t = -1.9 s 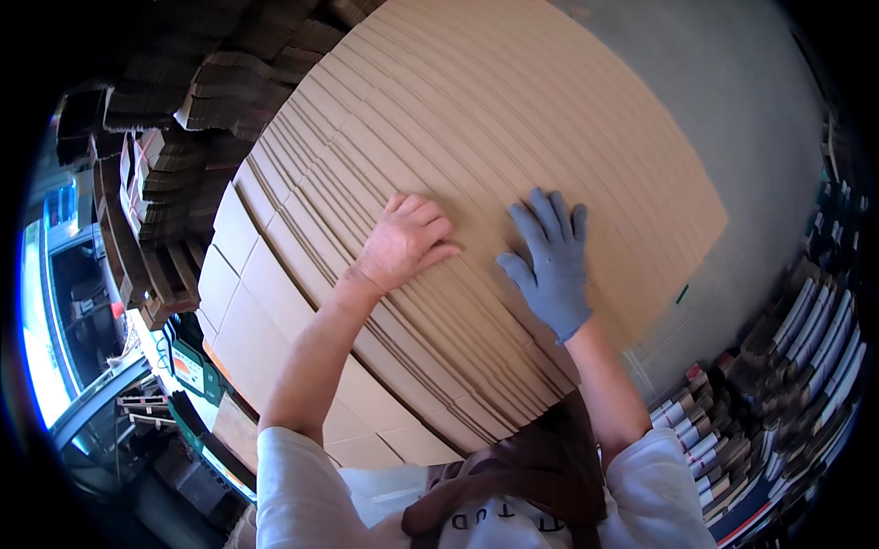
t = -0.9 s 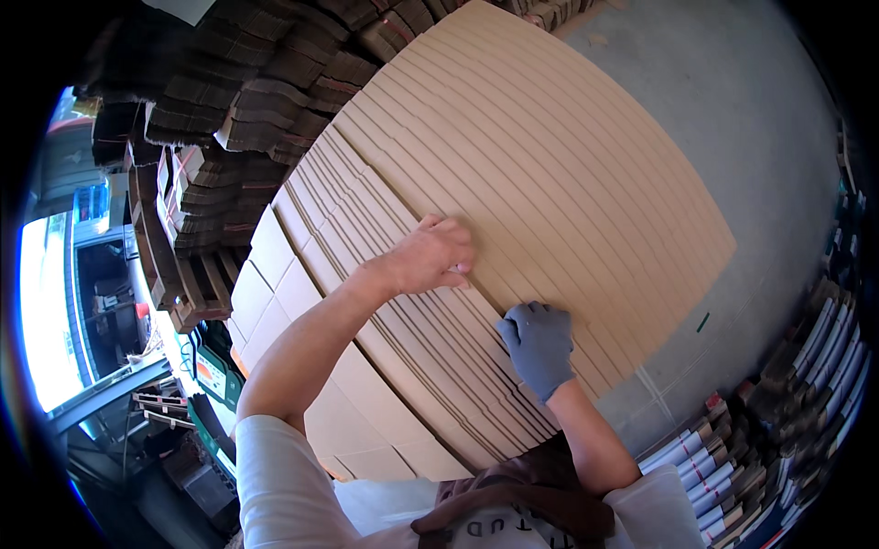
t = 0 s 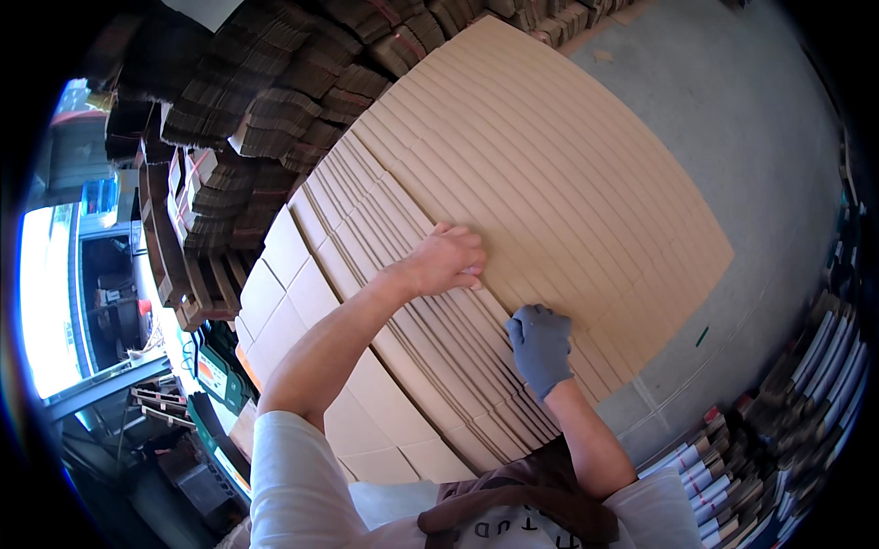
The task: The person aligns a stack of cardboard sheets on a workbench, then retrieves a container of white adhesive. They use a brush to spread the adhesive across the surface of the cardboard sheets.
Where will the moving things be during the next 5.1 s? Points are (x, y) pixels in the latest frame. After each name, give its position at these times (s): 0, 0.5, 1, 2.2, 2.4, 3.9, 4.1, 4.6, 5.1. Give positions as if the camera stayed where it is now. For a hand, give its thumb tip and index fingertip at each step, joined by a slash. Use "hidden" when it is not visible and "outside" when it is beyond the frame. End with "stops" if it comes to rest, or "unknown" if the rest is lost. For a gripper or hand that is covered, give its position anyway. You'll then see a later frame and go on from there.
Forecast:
fanned stack of brown cardboard sheets: (505, 231) (503, 232) (508, 236) (514, 241) (517, 242) (491, 241) stops
right hand: (511, 321)/(519, 324) (515, 319)/(523, 322) (572, 338)/(581, 333) (549, 376)/(557, 376) (551, 373)/(558, 373) (499, 298)/(509, 260) stops

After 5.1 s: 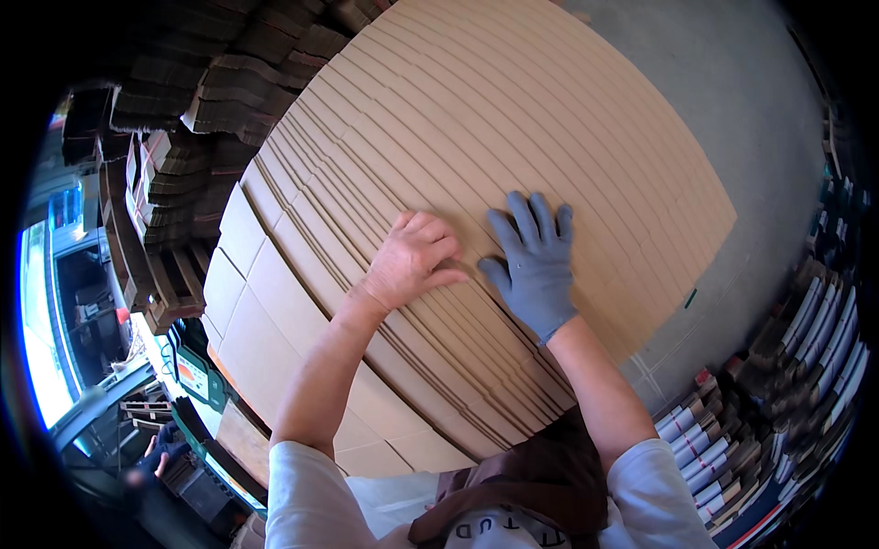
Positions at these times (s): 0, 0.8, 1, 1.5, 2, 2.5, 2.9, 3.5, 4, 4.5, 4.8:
fanned stack of brown cardboard sheets: (483, 195) (482, 196) (475, 197) (472, 197) (472, 198) (478, 210) (469, 214) (466, 213) (477, 215) (472, 225) (471, 231)
left hand: (462, 281)/(449, 259) (459, 282)/(449, 260) (461, 282)/(450, 263) (458, 286)/(450, 266) (454, 291)/(444, 272) (454, 288)/(442, 270) (453, 290)/(443, 270) (450, 313)/(441, 292) stops

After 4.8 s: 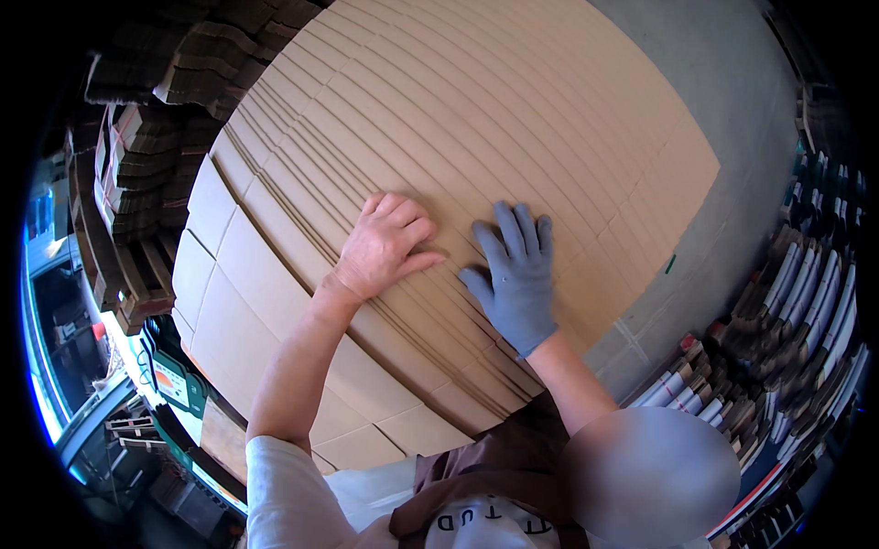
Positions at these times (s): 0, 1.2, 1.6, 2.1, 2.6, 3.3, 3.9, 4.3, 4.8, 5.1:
fanned stack of brown cardboard sheets: (461, 173) (453, 162) (463, 152) (461, 152) (459, 153) (465, 159) (468, 174) (446, 160) stops
left hand: (439, 263)/(425, 241) (429, 267)/(416, 255) (423, 255)/(424, 237) (423, 260)/(421, 240) (431, 256)/(424, 241) (435, 247)/(431, 234) (432, 248)/(427, 227) (424, 241)/(412, 222) (409, 229)/(389, 218) (410, 231)/(388, 219)
right hand: (470, 270)/(483, 228) (474, 271)/(485, 232) (487, 303)/(497, 298) (481, 301)/(488, 297) (482, 296)/(489, 298) (486, 289)/(495, 292) (479, 266)/(489, 234) (454, 266)/(467, 222) stops

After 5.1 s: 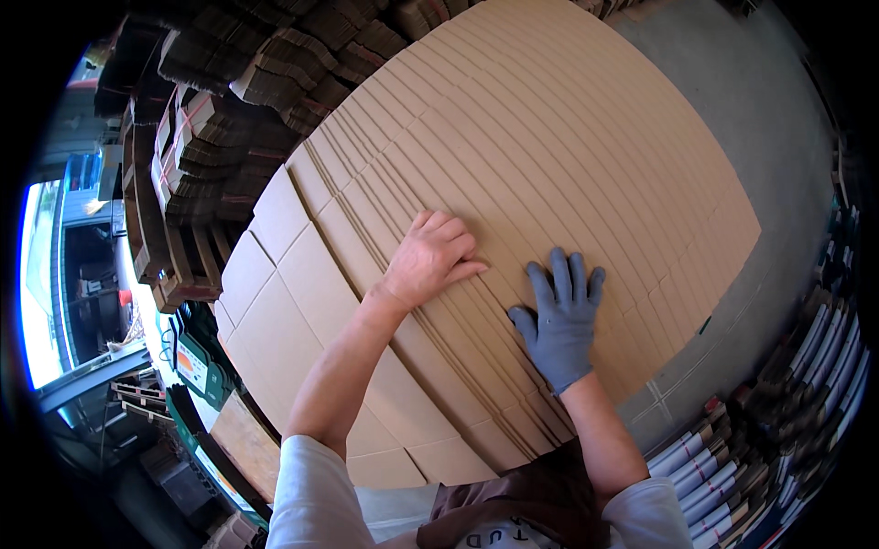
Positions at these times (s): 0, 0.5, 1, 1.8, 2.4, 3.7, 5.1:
fanned stack of brown cardboard sheets: (522, 209) (525, 206) (527, 209) (538, 238) (541, 239) (540, 239) (511, 208)
left hand: (481, 271)/(463, 257) (480, 272)/(459, 258) (479, 273)/(460, 259) (474, 267)/(457, 254) (472, 266)/(455, 253) (473, 262)/(456, 249) (477, 293)/(466, 274)
right hand: (517, 311)/(535, 269) (517, 311)/(535, 269) (516, 312)/(535, 270) (550, 391)/(557, 385) (548, 385)/(554, 382) (543, 377)/(550, 375) unknown

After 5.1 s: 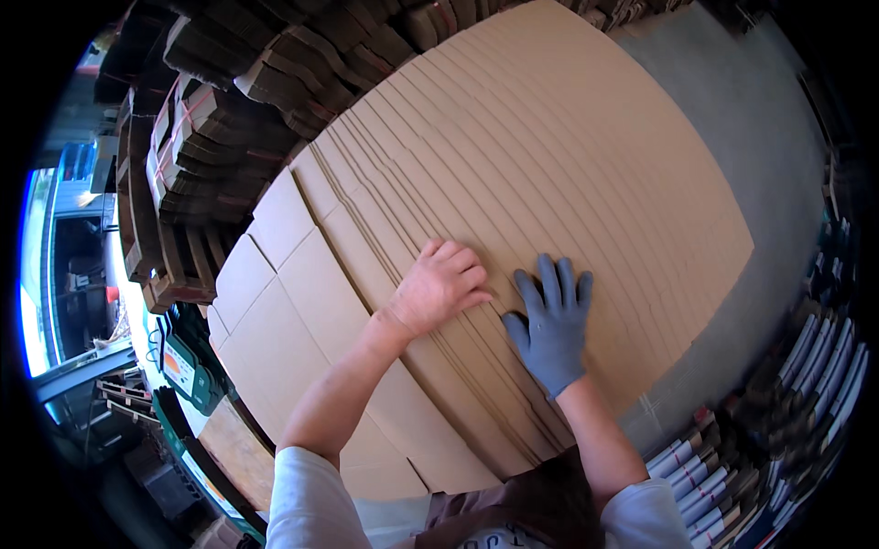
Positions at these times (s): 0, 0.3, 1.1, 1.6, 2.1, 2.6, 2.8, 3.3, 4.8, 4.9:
fanned stack of brown cardboard sheets: (522, 220) (519, 220) (520, 221) (522, 226) (521, 225) (514, 225) (515, 224) (515, 225) (508, 234) (508, 237)
left hand: (486, 303)/(476, 283) (484, 308)/(475, 283) (482, 312)/(472, 288) (478, 314)/(470, 289) (478, 311)/(468, 290) (472, 318)/(462, 299) (470, 321)/(461, 300) (468, 323)/(460, 303) (463, 326)/(455, 304) (456, 334)/(447, 312)

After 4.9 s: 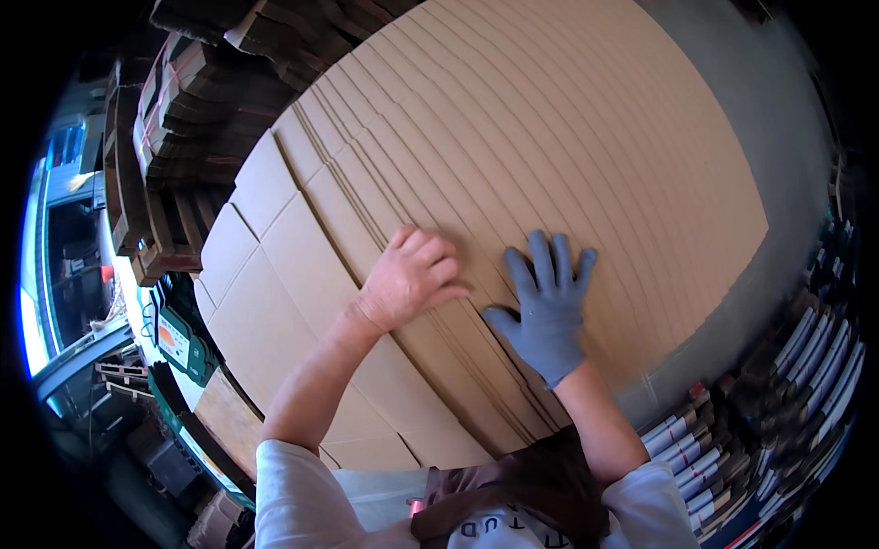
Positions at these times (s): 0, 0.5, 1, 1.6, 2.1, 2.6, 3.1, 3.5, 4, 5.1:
fanned stack of brown cardboard sheets: (519, 189) (512, 189) (515, 193) (515, 192) (514, 197) (508, 195) (502, 198) (509, 208) (538, 222) (531, 223)
left hand: (461, 293)/(451, 270) (459, 299)/(449, 274) (462, 300)/(450, 278) (454, 297)/(444, 276) (456, 295)/(443, 276) (452, 297)/(441, 283) (445, 303)/(431, 288) (446, 299)/(431, 284) (437, 293)/(432, 273) (441, 288)/(439, 272)
right hand: (491, 311)/(513, 255) (492, 310)/(513, 251) (494, 311)/(516, 253) (492, 308)/(513, 252) (480, 321)/(496, 269) (481, 319)/(496, 269) (481, 319)/(495, 269) (503, 304)/(518, 266) (514, 382)/(521, 372) (512, 369)/(518, 369)

